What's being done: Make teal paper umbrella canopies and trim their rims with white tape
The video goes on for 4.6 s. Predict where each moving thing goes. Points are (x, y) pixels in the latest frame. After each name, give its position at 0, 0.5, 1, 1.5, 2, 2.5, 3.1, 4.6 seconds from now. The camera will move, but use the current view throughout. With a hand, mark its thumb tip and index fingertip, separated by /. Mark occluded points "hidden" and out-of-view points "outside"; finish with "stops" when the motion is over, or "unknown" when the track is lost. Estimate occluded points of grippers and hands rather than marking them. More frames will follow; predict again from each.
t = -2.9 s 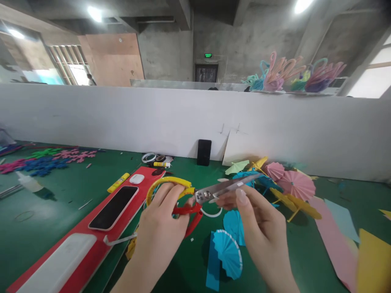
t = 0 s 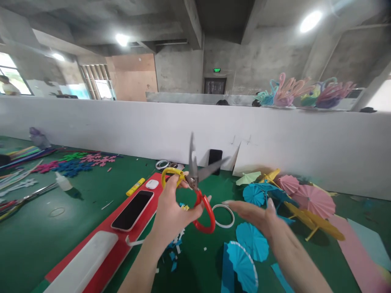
scissors with red and yellow handles: (192, 182) (251, 254) (243, 252) (242, 259) (240, 258) (237, 254) (239, 260) (237, 255)
left hand: (201, 202)/(189, 181) (234, 272)/(236, 241) (218, 264)/(223, 231) (211, 270)/(220, 228) (211, 271)/(218, 228) (207, 270)/(215, 227) stops
right hand: (255, 206)/(230, 206) (300, 223)/(266, 208) (278, 220)/(263, 213) (281, 224)/(264, 225) (280, 220)/(264, 224) (290, 217)/(270, 224) (274, 220)/(274, 228) (290, 219)/(276, 225)

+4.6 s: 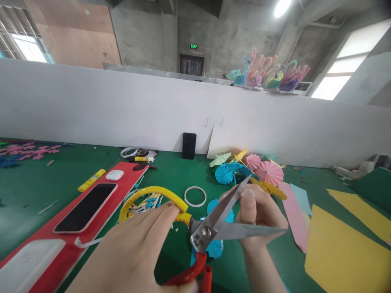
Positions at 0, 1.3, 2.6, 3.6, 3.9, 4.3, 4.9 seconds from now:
scissors with red and yellow handles: (199, 234) (165, 185) (177, 196) stops
teal pleated canopy with white-taped rim: (213, 246) (213, 246) (213, 246) (213, 246) (213, 246) (213, 246) (228, 232)
left hand: (166, 257)/(175, 214) (164, 207)/(155, 185) (194, 181)/(191, 194) (207, 197)/(207, 210) (203, 197)/(202, 214) (203, 215)/(198, 201) (198, 204)/(193, 176)
right hand: (246, 193)/(233, 201) (256, 177)/(261, 212) (298, 173)/(244, 202) (233, 183)/(232, 223) (240, 179)/(224, 208) (243, 178)/(234, 209) (215, 194)/(210, 204)

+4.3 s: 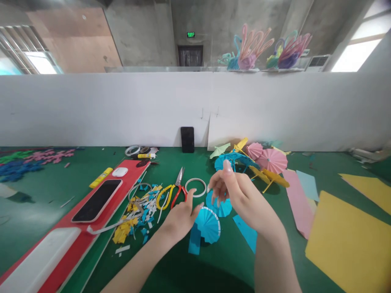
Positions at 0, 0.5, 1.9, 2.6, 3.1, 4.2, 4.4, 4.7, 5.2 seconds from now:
teal pleated canopy with white-taped rim: (208, 224) (206, 219) (199, 243) (199, 240) (200, 239) (201, 235) (203, 234) (201, 231) (201, 251)
left hand: (199, 205)/(195, 192) (185, 194)/(181, 168) (163, 218)/(168, 226) (161, 219)/(161, 233) (161, 222)/(158, 236) (167, 217)/(168, 221) (172, 223)/(168, 221) (165, 211)/(158, 217) (175, 212)/(165, 225)
right hand: (221, 166)/(215, 198) (197, 183)/(196, 193) (177, 207)/(181, 224) (182, 211)/(177, 226) (185, 212)/(180, 227) (185, 209)/(177, 222) (186, 209)/(180, 222) (184, 206)/(183, 219) (179, 212)/(179, 225)

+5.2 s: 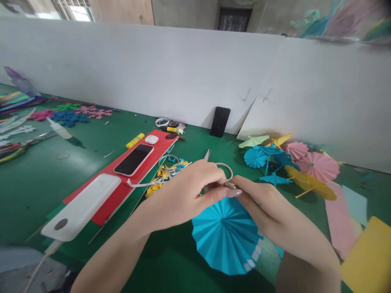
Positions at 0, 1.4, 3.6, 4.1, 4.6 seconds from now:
teal pleated canopy with white-taped rim: (226, 230) (248, 256) (340, 225) (342, 225) (320, 266)
small piece of white tape: hidden hidden hidden (243, 201) (230, 205)
left hand: (229, 190)/(217, 199) (206, 214)/(211, 228) (233, 191)/(241, 173) (236, 194)/(241, 176) (213, 174)/(207, 196)
right hand: (231, 190)/(231, 203) (220, 213)/(233, 230) (240, 198)/(223, 217) (246, 201)/(229, 224) (232, 208)/(222, 222)

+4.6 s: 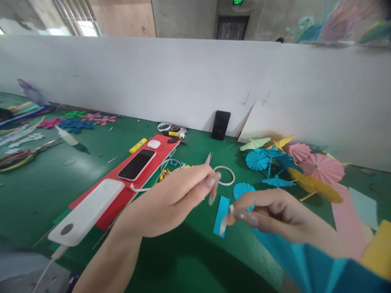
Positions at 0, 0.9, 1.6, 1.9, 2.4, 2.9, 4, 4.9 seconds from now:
teal pleated canopy with white-taped rim: (321, 269) (250, 275) (236, 212) (230, 226) (224, 207) (222, 201) (221, 199) (220, 196)
small piece of white tape: (232, 208) (219, 225) (224, 192) (226, 196) (226, 190) hidden hidden hidden
left hand: (214, 178)/(209, 200) (190, 223)/(211, 232) (212, 198)/(225, 198) (211, 199)/(223, 201) (211, 190)/(223, 194) (202, 189)/(221, 186) (206, 186)/(216, 183) (210, 179)/(221, 164)
right hand: (232, 211)/(224, 225) (230, 230)/(226, 244) (247, 177)/(234, 177) (235, 186)/(222, 182) (235, 187)/(218, 181) (234, 190)/(216, 181) (230, 189)/(218, 192) (234, 181)/(224, 181)

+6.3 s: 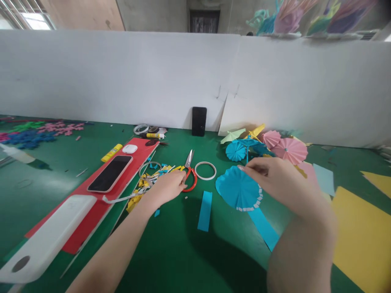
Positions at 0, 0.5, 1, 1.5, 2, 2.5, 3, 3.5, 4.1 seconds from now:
scissors with red and yellow handles: (186, 170) (186, 170) (186, 170) (186, 170) (186, 170) (187, 169) (177, 155) (162, 136) (129, 129)
teal pleated canopy with white-taped rim: (239, 189) (223, 209) (221, 211) (219, 210) (218, 210) (214, 213) (214, 215) (201, 212) (199, 213)
left hand: (186, 184)/(184, 186) (186, 190)/(176, 189) (185, 191)/(173, 188) (180, 186)/(168, 189) (166, 183)/(159, 182) (189, 171)/(185, 166) unknown
right hand: (244, 168)/(248, 181) (222, 186)/(227, 195) (221, 187)/(226, 197) (218, 187)/(223, 196) (220, 187)/(226, 199) (216, 191)/(220, 199) (215, 191)/(218, 195) (201, 197)/(201, 193) (193, 185)/(194, 179)

